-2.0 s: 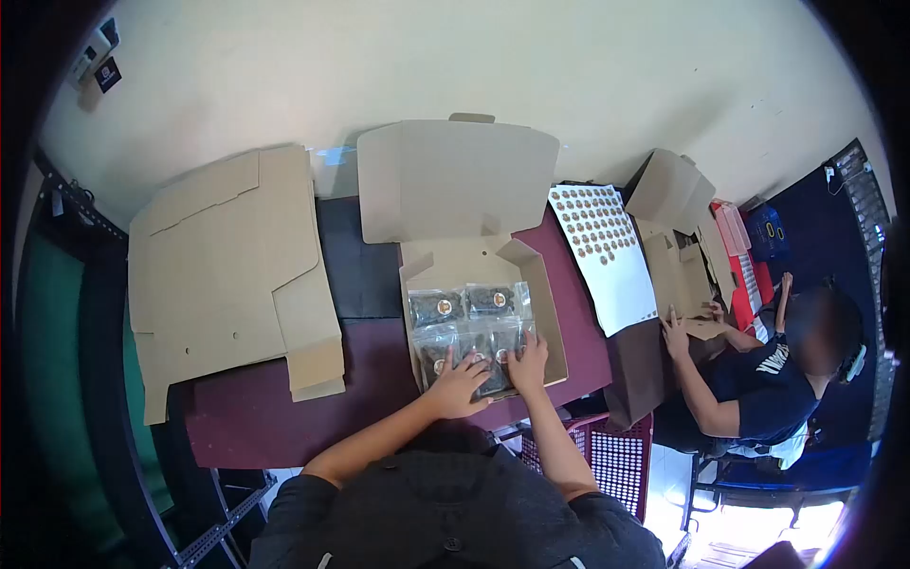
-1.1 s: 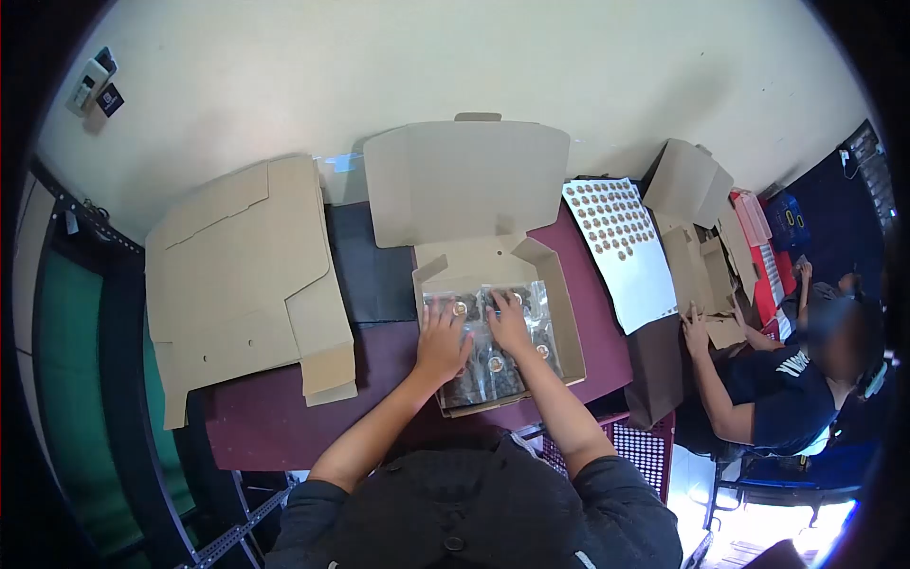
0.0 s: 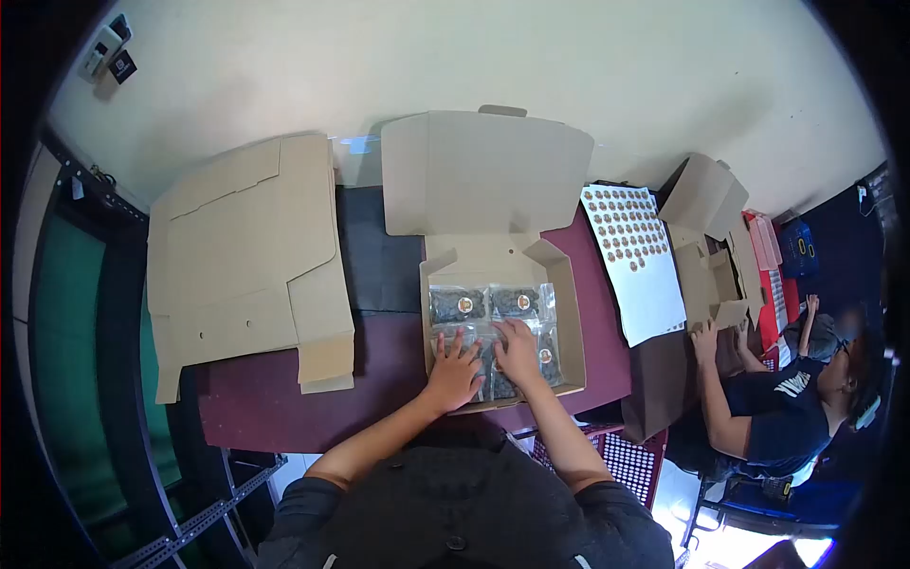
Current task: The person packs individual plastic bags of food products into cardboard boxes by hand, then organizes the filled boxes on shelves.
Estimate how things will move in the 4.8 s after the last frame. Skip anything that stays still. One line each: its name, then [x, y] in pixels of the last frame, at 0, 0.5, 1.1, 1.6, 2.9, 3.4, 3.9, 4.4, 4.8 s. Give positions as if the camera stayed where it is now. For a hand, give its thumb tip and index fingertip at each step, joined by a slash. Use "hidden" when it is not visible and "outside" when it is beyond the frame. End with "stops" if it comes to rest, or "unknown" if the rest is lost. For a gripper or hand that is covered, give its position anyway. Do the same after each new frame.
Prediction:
left hand: [479, 381]/[479, 363] [506, 398]/[507, 375] [511, 404]/[509, 379] [514, 393]/[511, 374] [488, 396]/[490, 378] [486, 396]/[489, 379] [485, 396]/[489, 379] [487, 398]/[490, 386] [496, 399]/[491, 391]
right hand: [499, 346]/[498, 325] [536, 355]/[542, 333] [526, 353]/[540, 328] [532, 358]/[538, 327] [530, 356]/[538, 326] [531, 356]/[537, 326] [534, 355]/[537, 328] [550, 375]/[549, 357] [555, 417]/[556, 400]

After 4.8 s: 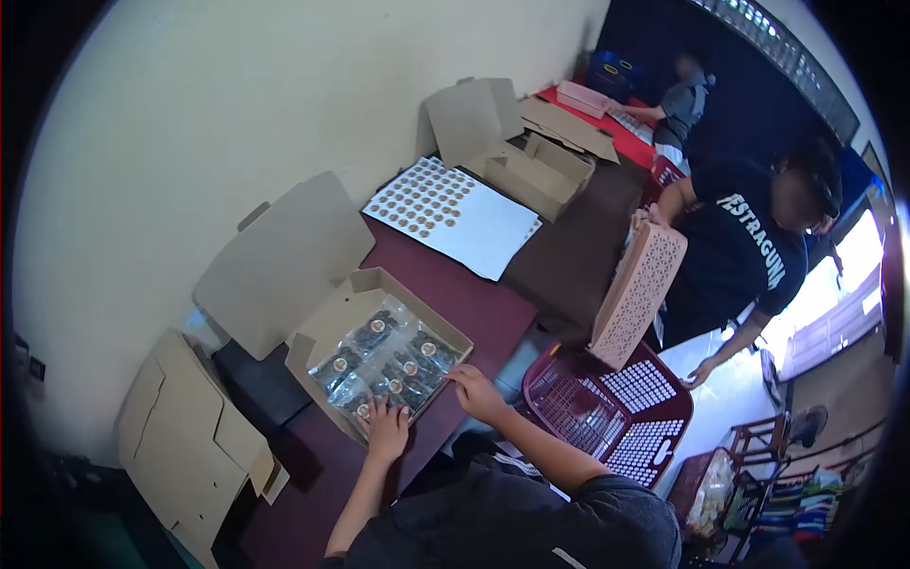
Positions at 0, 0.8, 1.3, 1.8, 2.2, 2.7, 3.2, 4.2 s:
clear zip bag of dark food with round sticker: hidden [595, 434] [595, 434] [574, 437] [595, 426] [637, 430] [559, 384] [328, 437]
left hand: [405, 412]/[403, 409] [544, 406]/[545, 384] [601, 454]/[603, 445] [572, 437]/[562, 437] [597, 428]/[585, 422] [633, 432]/[639, 421] [535, 420]/[525, 399] [307, 453]/[310, 433]
right hand: [460, 387]/[447, 375] [598, 446]/[595, 436] [620, 464]/[619, 457] [576, 443]/[583, 439] [597, 433]/[598, 431] [636, 439]/[649, 410] [580, 403]/[568, 394] [330, 438]/[322, 424]

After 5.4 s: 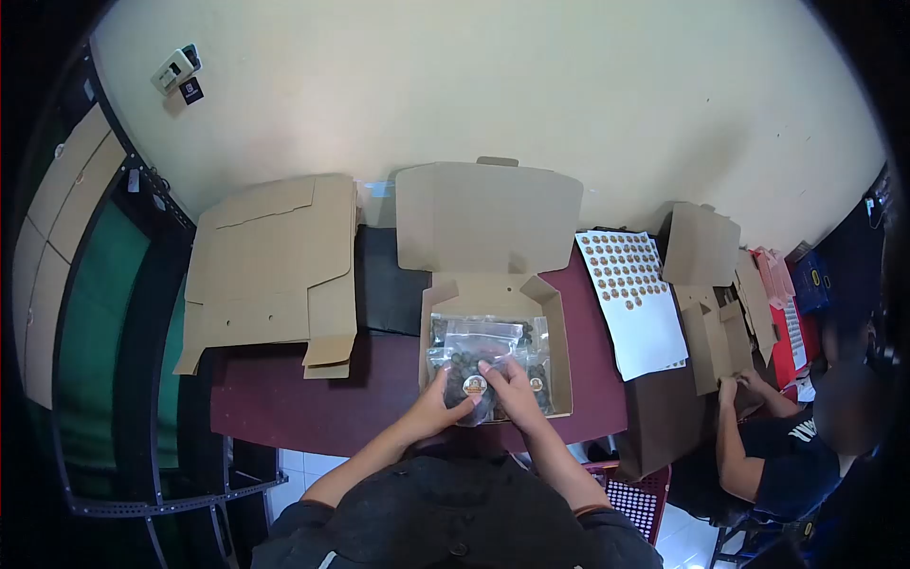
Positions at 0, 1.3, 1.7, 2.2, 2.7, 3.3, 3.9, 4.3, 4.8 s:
clear zip bag of dark food with round sticker: [476, 374] [423, 389] [414, 393] [397, 394] [396, 383] [390, 421] [404, 404] [390, 394] [403, 413]
left hand: [478, 400]/[464, 364] [415, 404]/[410, 360] [408, 411]/[408, 365] [395, 434]/[386, 373] [382, 383]/[391, 362] [374, 397]/[381, 384] [363, 379]/[380, 371] [393, 428]/[387, 375] [389, 402]/[399, 394]
right hand: [482, 367]/[477, 354] [421, 389]/[430, 369] [413, 388]/[423, 366] [401, 378]/[406, 357] [412, 394]/[432, 365] [401, 399]/[404, 398] [425, 394]/[418, 391] [387, 409]/[394, 381] [410, 400]/[407, 395]

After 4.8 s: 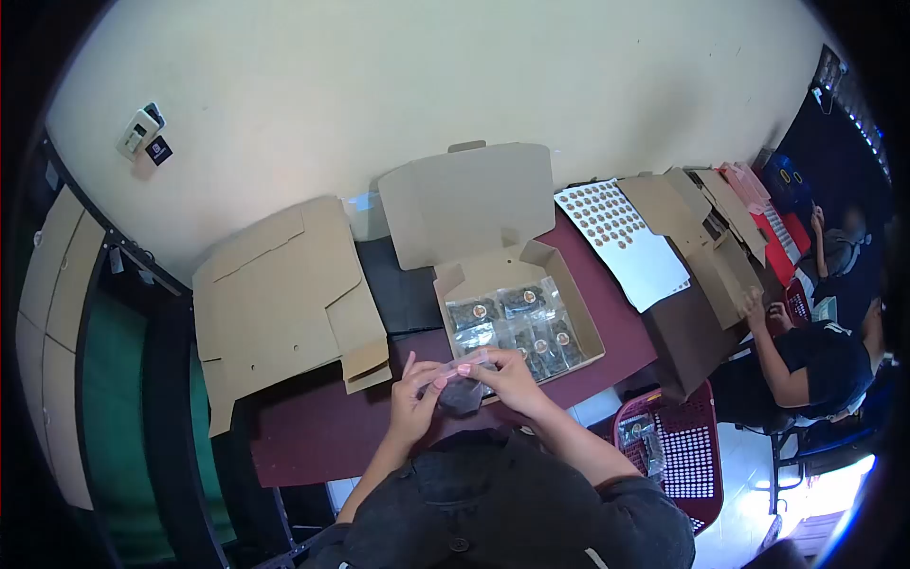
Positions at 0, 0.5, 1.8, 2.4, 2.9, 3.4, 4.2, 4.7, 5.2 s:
clear zip bag of dark food with round sticker: [461, 387] [459, 388] [488, 382] [467, 337] [461, 371] [464, 394] [511, 377] [559, 322] [540, 339]
left hand: [444, 380]/[450, 372] [440, 384]/[444, 378] [450, 381]/[448, 381] [432, 365]/[425, 337] [451, 377]/[446, 376] [446, 388]/[446, 359] [512, 392]/[512, 373] [499, 385]/[480, 354] [496, 397]/[497, 377]
right hand: [464, 371]/[458, 369] [475, 366]/[461, 368] [506, 363]/[504, 359] [479, 338]/[478, 327] [455, 371]/[457, 350] [482, 374]/[471, 374] [517, 358]/[526, 332] [562, 320]/[575, 309] [519, 365]/[523, 335]

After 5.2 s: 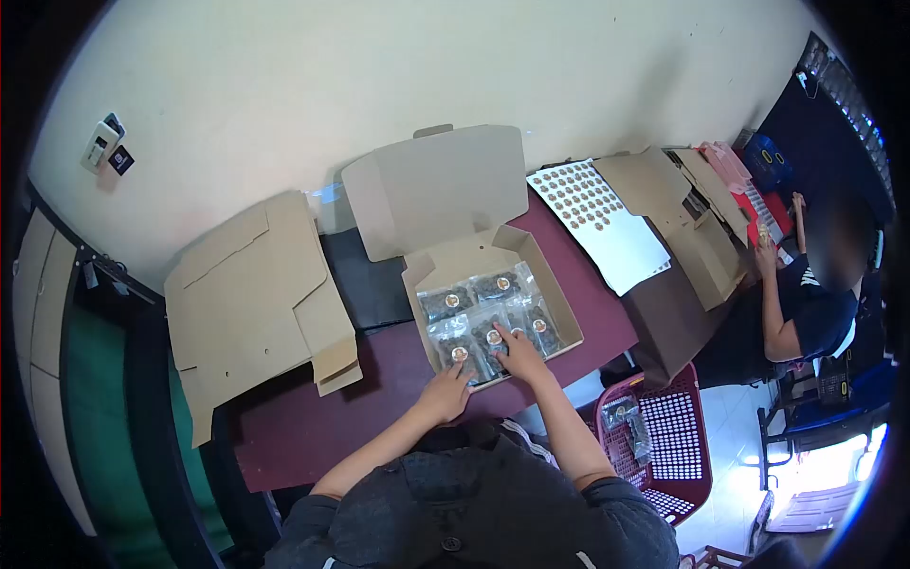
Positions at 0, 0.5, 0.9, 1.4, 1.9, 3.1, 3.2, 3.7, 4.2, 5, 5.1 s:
clear zip bag of dark food with round sticker: hidden hidden hidden [613, 493] [613, 493] [613, 480] [633, 469] [673, 422] [587, 362] [464, 360] [455, 349]
left hand: [473, 390]/[473, 369] [478, 398]/[476, 372] [493, 379]/[499, 348] [564, 394]/[572, 379] [656, 480]/[667, 470] [617, 479]/[612, 471] [639, 469]/[633, 459] [675, 427]/[671, 417] [581, 367]/[579, 350] [459, 366]/[451, 341] [444, 351]/[441, 333]
right hand: [495, 355]/[497, 324] [477, 357]/[485, 323] [517, 360]/[526, 333] [591, 401]/[625, 381] [674, 500]/[686, 498] [626, 480]/[619, 481] [638, 471]/[633, 472] [682, 426]/[676, 420] [594, 374]/[580, 363] [473, 370]/[462, 360] [459, 358]/[449, 351]

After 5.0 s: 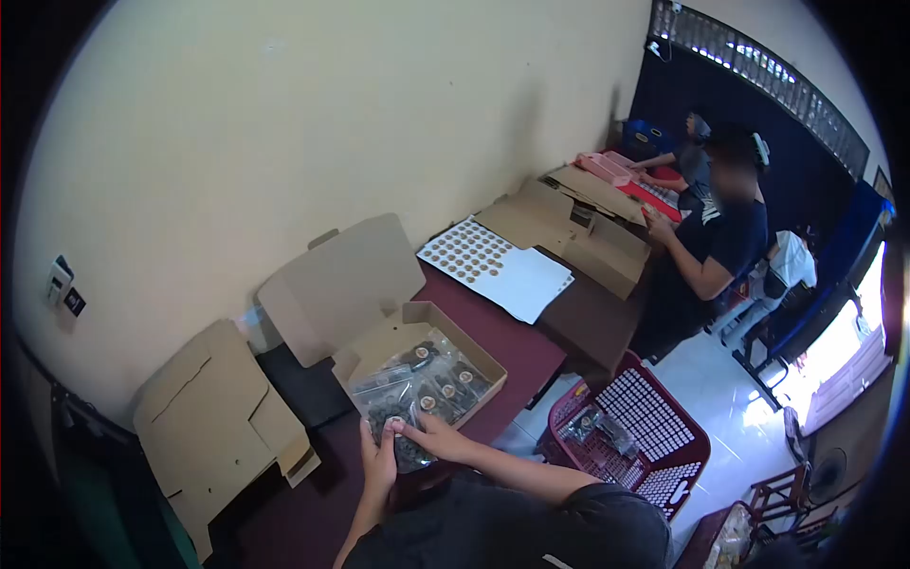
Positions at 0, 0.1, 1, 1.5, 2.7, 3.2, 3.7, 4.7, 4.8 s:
clear zip bag of dark food with round sticker: [394, 420] [383, 413] [401, 411] [398, 414] [406, 421] [415, 428] [418, 422] [399, 411] [396, 407]
left hand: [388, 424]/[378, 407] [372, 416]/[368, 404] [397, 415]/[387, 403] [385, 417]/[374, 403] [391, 420]/[383, 399] [423, 440]/[398, 408] [421, 441]/[389, 406] [401, 419]/[396, 394] [402, 420]/[392, 394]
right hand: [401, 424]/[393, 421] [387, 418]/[381, 417] [405, 411]/[403, 410] [404, 406]/[394, 405] [411, 403]/[401, 399] [409, 418]/[403, 409] [413, 389]/[407, 392] [404, 401]/[393, 380] [401, 408]/[390, 382]

